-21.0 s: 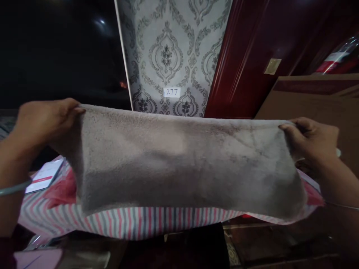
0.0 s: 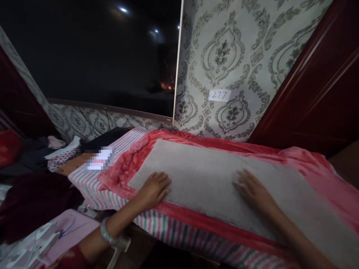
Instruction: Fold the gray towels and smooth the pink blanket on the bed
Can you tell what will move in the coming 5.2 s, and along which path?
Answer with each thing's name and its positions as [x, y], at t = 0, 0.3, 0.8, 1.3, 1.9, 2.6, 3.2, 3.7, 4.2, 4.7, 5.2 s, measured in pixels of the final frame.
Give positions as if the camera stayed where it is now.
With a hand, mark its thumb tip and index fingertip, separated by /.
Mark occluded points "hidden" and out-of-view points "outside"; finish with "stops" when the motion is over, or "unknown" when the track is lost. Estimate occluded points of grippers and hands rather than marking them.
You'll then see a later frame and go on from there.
left hand: [166, 190]/[171, 181] [166, 205]/[174, 191] [165, 204]/[172, 194] [159, 202]/[166, 191] [154, 199]/[160, 187] [154, 198]/[159, 186] [154, 196]/[160, 185] [179, 204]/[185, 195] [184, 206]/[190, 198] [184, 205]/[191, 197] [206, 214]/[214, 206]

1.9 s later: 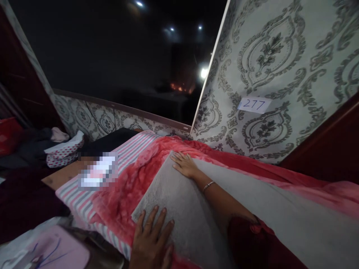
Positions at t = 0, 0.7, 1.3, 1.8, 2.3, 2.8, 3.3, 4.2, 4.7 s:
left hand: [164, 240]/[174, 224] [165, 242]/[174, 224] [166, 238]/[175, 222] [207, 266]/[215, 251] [211, 265]/[221, 254] [211, 264]/[221, 253] outside outside outside
right hand: [173, 166]/[170, 157] [161, 203]/[152, 190] [168, 185]/[165, 172] [206, 226]/[195, 206] [206, 175]/[202, 164] [208, 175]/[206, 164] [255, 260]/[234, 231] [234, 177]/[231, 166] outside/[266, 241]

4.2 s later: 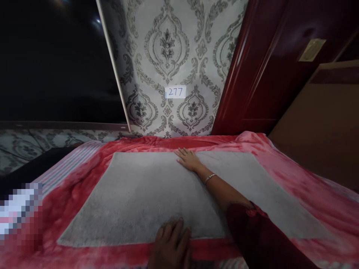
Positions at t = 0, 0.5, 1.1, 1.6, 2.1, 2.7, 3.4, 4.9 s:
left hand: [186, 243]/[190, 230] [185, 240]/[192, 229] [214, 191]/[216, 179] [205, 155]/[204, 149] [217, 166]/[219, 160] [230, 172]/[230, 163] [218, 149]/[216, 145] [262, 167]/[260, 161]
right hand: [177, 160]/[175, 151] [203, 214]/[194, 198] [212, 225]/[200, 208] [212, 224]/[201, 206] [242, 226]/[230, 218] [253, 218]/[242, 212] [254, 217]/[242, 211] [272, 202]/[269, 189]

